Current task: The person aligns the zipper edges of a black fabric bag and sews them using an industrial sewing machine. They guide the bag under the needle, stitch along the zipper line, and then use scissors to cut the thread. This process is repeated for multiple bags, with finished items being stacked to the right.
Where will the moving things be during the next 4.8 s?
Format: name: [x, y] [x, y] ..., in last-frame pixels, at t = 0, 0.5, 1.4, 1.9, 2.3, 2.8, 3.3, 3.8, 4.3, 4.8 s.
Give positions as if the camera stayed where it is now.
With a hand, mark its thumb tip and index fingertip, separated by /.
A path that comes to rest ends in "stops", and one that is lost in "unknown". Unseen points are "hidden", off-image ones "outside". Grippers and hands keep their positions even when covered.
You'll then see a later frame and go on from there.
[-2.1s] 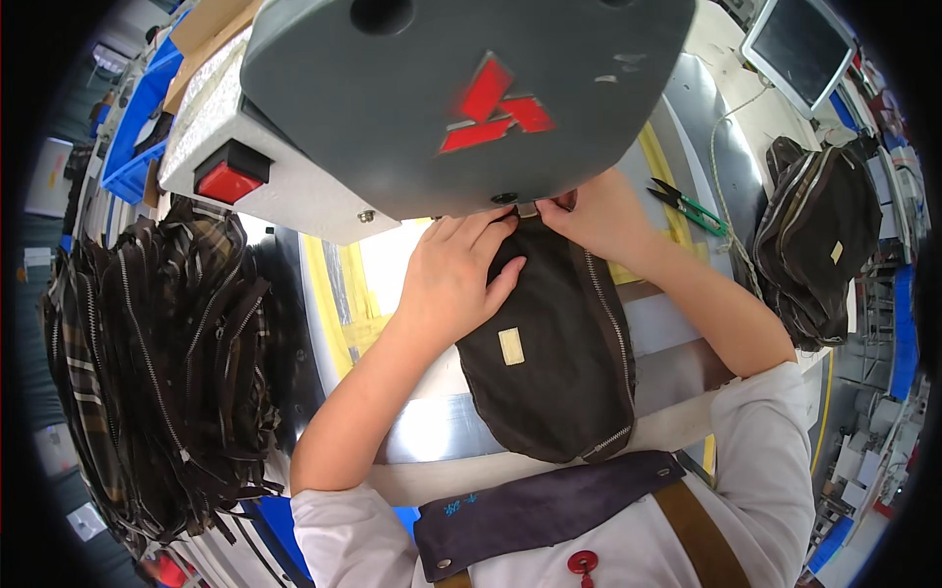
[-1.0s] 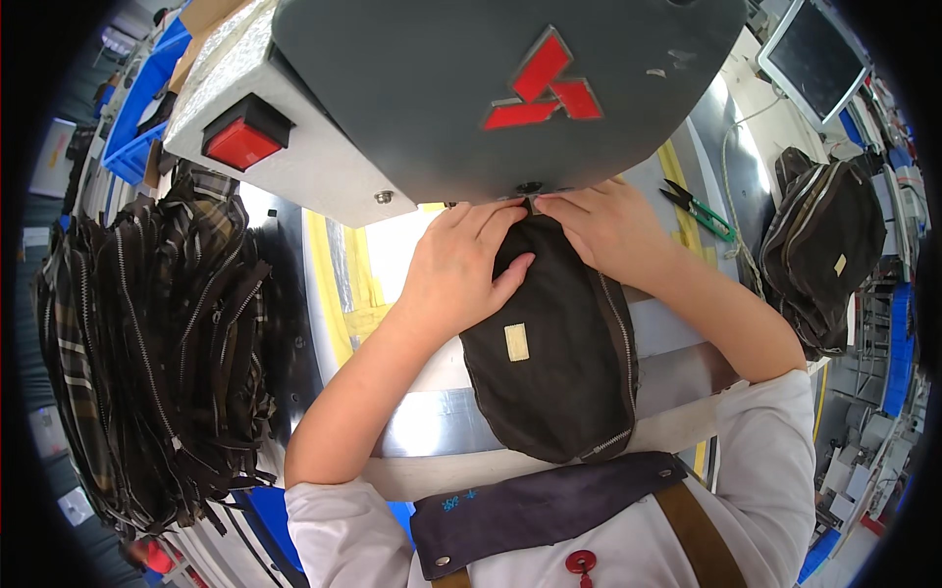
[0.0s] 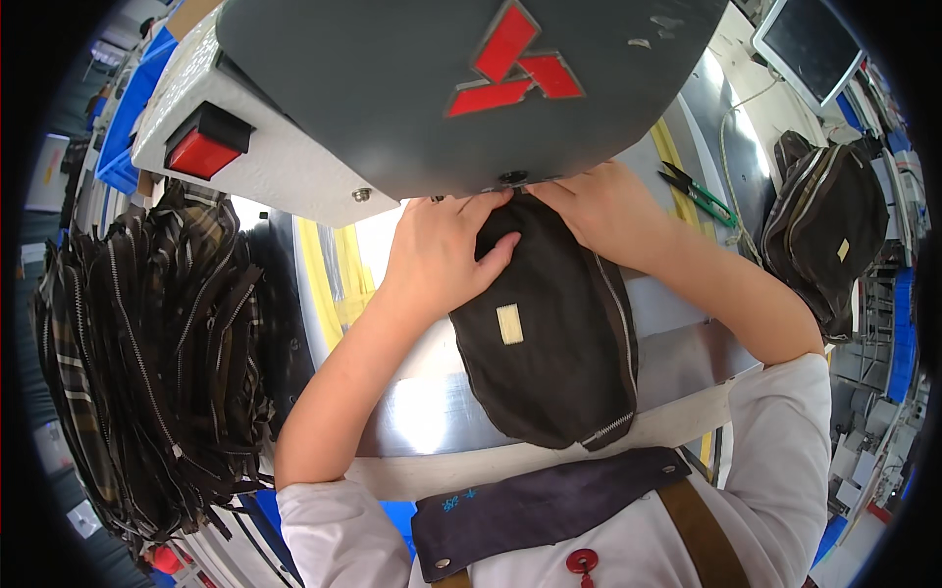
black zippered fabric bag with tan label: [548, 322] [548, 318] [548, 337] [534, 333] [523, 319] [531, 327] [518, 326] [503, 406] [508, 408] [526, 413]
green-handled thread snips: [699, 196] [699, 196] [699, 196] [699, 196] [699, 196] [699, 196] [699, 196] [699, 196] [598, 255] [562, 262]
left hand: [502, 238]/[498, 199] [499, 230]/[495, 196] [497, 249]/[494, 211] [485, 240]/[484, 208] [477, 225]/[476, 191] [478, 210]/[481, 194] [471, 203]/[442, 197] [505, 338]/[510, 322] [518, 333]/[513, 316] [535, 344]/[537, 323]
right hand: [557, 203]/[541, 186] [558, 202]/[539, 181] [542, 224]/[524, 196] [528, 220]/[518, 198] [521, 204]/[516, 185] [527, 202]/[515, 184] [524, 206]/[529, 191] [622, 265]/[634, 237] [593, 255]/[607, 237] [591, 257]/[589, 252]

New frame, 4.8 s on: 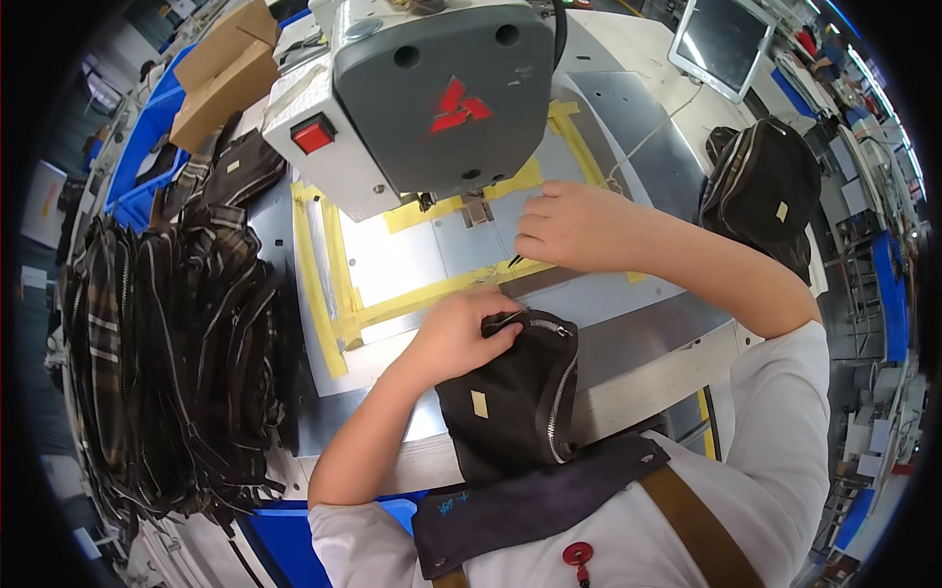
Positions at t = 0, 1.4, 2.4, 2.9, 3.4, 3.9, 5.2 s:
black zippered fabric bag with tan label: [512, 394] [524, 373] [538, 352] [530, 355] [540, 349] stops
green-handled thread snips: [524, 256] [604, 184] stops
left hand: [513, 330]/[513, 315] [503, 293]/[496, 290] [499, 325]/[487, 284] [502, 264]/[482, 232] [490, 268]/[486, 259] stops
right hand: [548, 251]/[544, 245] [524, 265]/[513, 273] [530, 307]/[529, 284] [510, 259]/[501, 230] [511, 254]/[504, 244] [524, 258]/[515, 256] [525, 262]/[518, 254]

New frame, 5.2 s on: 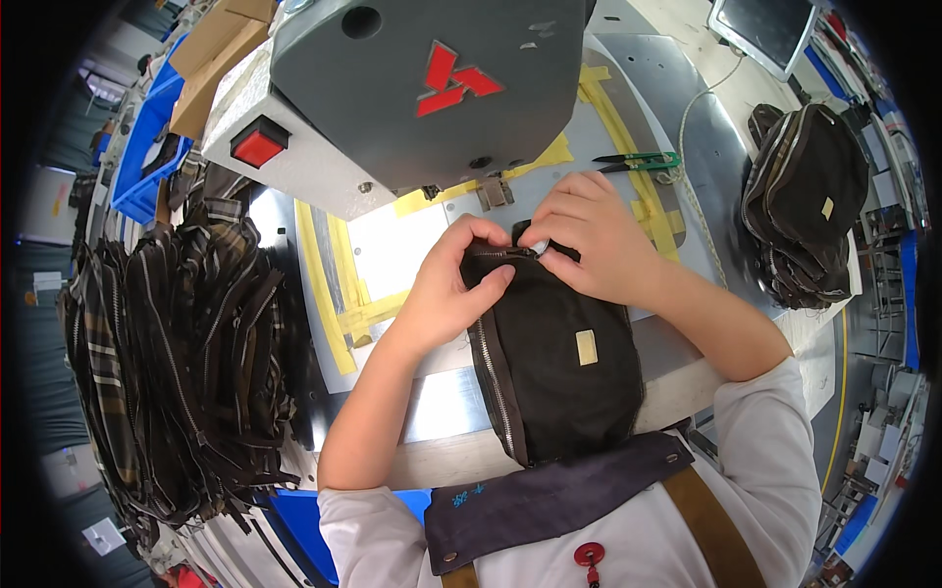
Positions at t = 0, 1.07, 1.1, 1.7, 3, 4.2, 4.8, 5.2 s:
left hand: [504, 257]/[498, 246] [506, 265]/[501, 257] [504, 262]/[496, 254] [503, 264]/[499, 257] [506, 252]/[501, 246] [513, 269]/[507, 261] [519, 281]/[507, 273] [515, 268]/[506, 269]
right hand: [546, 253]/[539, 245] [526, 255]/[524, 244] [527, 258]/[524, 246] [534, 265]/[534, 256] [535, 257]/[540, 246] [534, 269]/[533, 251] [525, 255]/[532, 251] [526, 254]/[531, 246]

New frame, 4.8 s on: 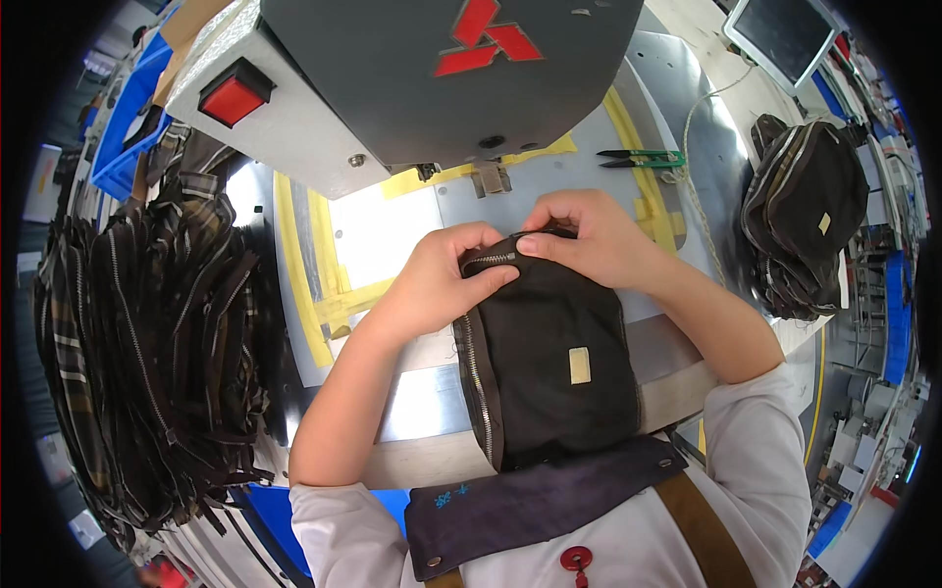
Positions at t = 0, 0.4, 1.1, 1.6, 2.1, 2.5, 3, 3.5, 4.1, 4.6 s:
black zippered fabric bag with tan label: [549, 357] [547, 354] [546, 314] [547, 305] [549, 306] [546, 315] [558, 307] stops
left hand: [514, 273]/[501, 264] [510, 260]/[500, 260] [474, 187]/[467, 187] [473, 178]/[460, 176] [465, 193]/[480, 182] [461, 210]/[484, 191] [487, 215]/[497, 189] [495, 222]/[502, 186] [502, 222]/[507, 185] [505, 224]/[504, 186]
right hand: [522, 246]/[528, 243] [523, 245]/[528, 237] [511, 179]/[524, 177] [512, 174]/[514, 173] [508, 171]/[508, 168] [498, 168]/[505, 165] [504, 165]/[511, 155] [516, 146]/[517, 140] [509, 162]/[517, 151] [505, 167]/[508, 154]

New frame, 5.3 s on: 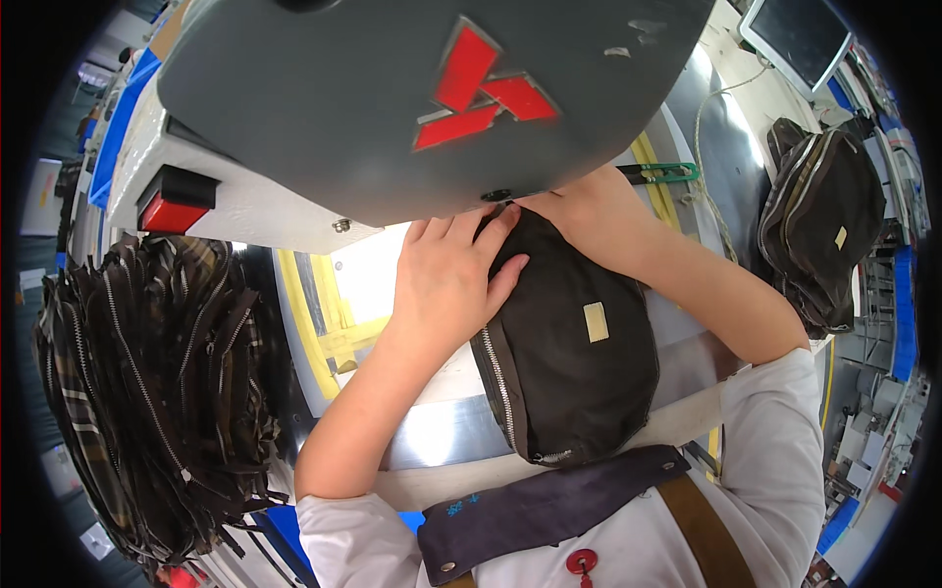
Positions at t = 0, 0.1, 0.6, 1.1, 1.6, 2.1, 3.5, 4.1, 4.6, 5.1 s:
left hand: [515, 258]/[513, 211] [516, 260]/[516, 214] [497, 252]/[499, 211] [470, 242]/[491, 216] [475, 246]/[492, 222] [473, 246]/[491, 218] [472, 249]/[496, 221] [470, 256]/[502, 225] [470, 245]/[498, 217] [469, 239]/[495, 214]
right hand: [542, 210]/[527, 193] [540, 212]/[526, 196] [541, 227]/[533, 208] [541, 228]/[536, 211] [546, 229]/[536, 208] [547, 221]/[538, 204] [546, 229]/[531, 200] [548, 233]/[535, 210] [545, 222]/[530, 198] [542, 214]/[527, 187]

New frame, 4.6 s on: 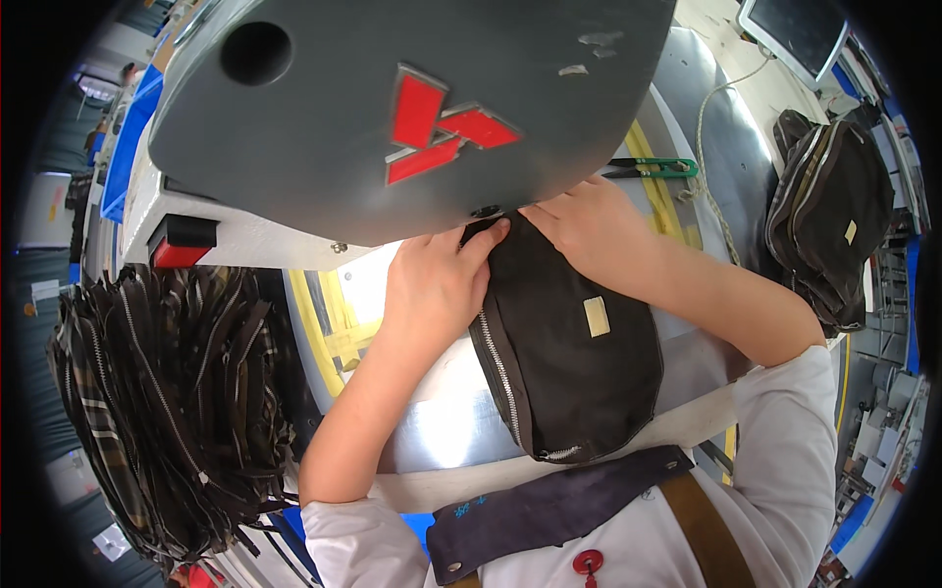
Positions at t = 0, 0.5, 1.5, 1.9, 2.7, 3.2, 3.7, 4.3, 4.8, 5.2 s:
black zippered fabric bag with tan label: [570, 335] [568, 331] [587, 419] [589, 424] [580, 440] [596, 458] [635, 430] [785, 175] [824, 195] [824, 195]
green-handled thread snips: [652, 168] [652, 168] [652, 168] [631, 199] [573, 287] [590, 267] [590, 267] [590, 267] [590, 267] [570, 277]
left hand: [474, 253]/[500, 225] [472, 248]/[497, 222] [514, 353]/[517, 324] [521, 347]/[530, 319] [521, 354]/[519, 344] [518, 360]/[517, 364] [571, 344]/[560, 294] [566, 346]/[574, 315] [536, 404]/[553, 385] outside
right hand: [547, 228]/[531, 204] [544, 220]/[527, 193] [611, 283]/[591, 269] [637, 213]/[640, 191] [574, 306]/[572, 276] [590, 391]/[575, 393] [648, 386]/[635, 340] [812, 146]/[809, 134] [758, 244]/[761, 213] [611, 273]/[596, 255]

